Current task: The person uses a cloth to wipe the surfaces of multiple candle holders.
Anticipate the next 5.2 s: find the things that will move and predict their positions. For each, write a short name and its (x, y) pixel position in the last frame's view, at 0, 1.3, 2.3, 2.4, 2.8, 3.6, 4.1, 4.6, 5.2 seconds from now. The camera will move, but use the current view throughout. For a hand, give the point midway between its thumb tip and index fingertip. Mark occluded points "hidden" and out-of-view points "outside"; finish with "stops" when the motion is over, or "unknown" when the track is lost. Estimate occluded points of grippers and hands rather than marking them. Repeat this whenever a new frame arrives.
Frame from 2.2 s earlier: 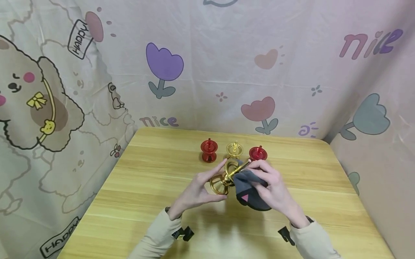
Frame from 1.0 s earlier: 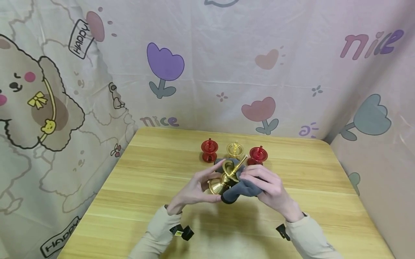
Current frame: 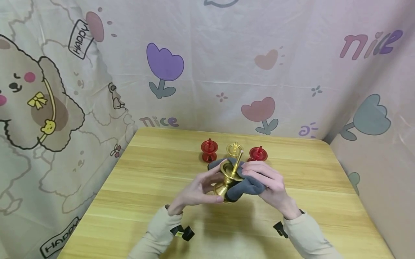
gold candle holder: (228, 181) (230, 184) (227, 173) (228, 172) (229, 171) (230, 173) (229, 171) (232, 172) (231, 175)
gray and pink cloth: (244, 185) (247, 185) (237, 171) (237, 170) (244, 172) (246, 175) (243, 171) (248, 174) (247, 176)
left hand: (222, 181) (223, 182) (222, 172) (222, 172) (223, 171) (223, 173) (226, 172) (224, 172) (223, 175)
right hand: (240, 180) (243, 178) (238, 165) (239, 164) (242, 163) (242, 166) (242, 165) (245, 166) (242, 168)

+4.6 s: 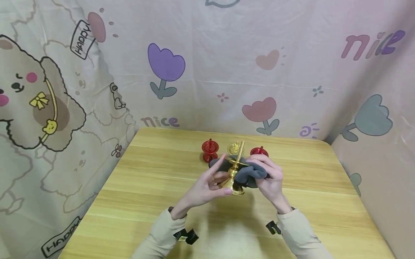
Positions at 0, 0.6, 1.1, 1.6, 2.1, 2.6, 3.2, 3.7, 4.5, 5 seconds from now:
gold candle holder: (233, 173) (232, 176) (231, 171) (233, 174) (233, 174) (230, 168) stops
gray and pink cloth: (249, 174) (248, 176) (245, 174) (248, 175) (249, 175) (252, 171) (240, 174) (243, 177) (235, 175) (243, 181)
right hand: (246, 166) (243, 168) (243, 167) (244, 167) (246, 166) (250, 163) (234, 171) (234, 171) (229, 171) (237, 170)

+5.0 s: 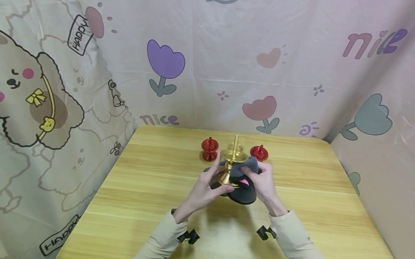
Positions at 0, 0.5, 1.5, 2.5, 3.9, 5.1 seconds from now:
gold candle holder: (230, 165) (229, 165) (230, 165) (227, 164) (226, 170) (219, 168)
gray and pink cloth: (244, 180) (239, 179) (242, 179) (240, 181) (238, 193) (239, 184)
left hand: (223, 171) (224, 171) (228, 175) (220, 170) (214, 168) (217, 166)

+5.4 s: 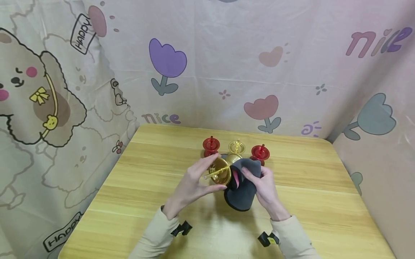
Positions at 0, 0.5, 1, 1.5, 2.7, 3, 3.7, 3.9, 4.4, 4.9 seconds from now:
gold candle holder: (224, 168) (226, 167) (225, 166) (226, 166) (226, 174) (227, 178) (225, 173) (223, 171) (195, 164) (189, 158)
gray and pink cloth: (242, 183) (242, 176) (242, 177) (242, 175) (250, 176) (250, 178) (249, 191) (249, 192) (261, 184) (277, 182)
left hand: (219, 173) (220, 171) (216, 172) (217, 172) (214, 178) (215, 179) (214, 176) (211, 173) (188, 160) (185, 151)
right hand: (239, 170) (239, 169) (238, 169) (241, 169) (244, 166) (243, 167) (241, 178) (243, 179) (263, 169) (283, 165)

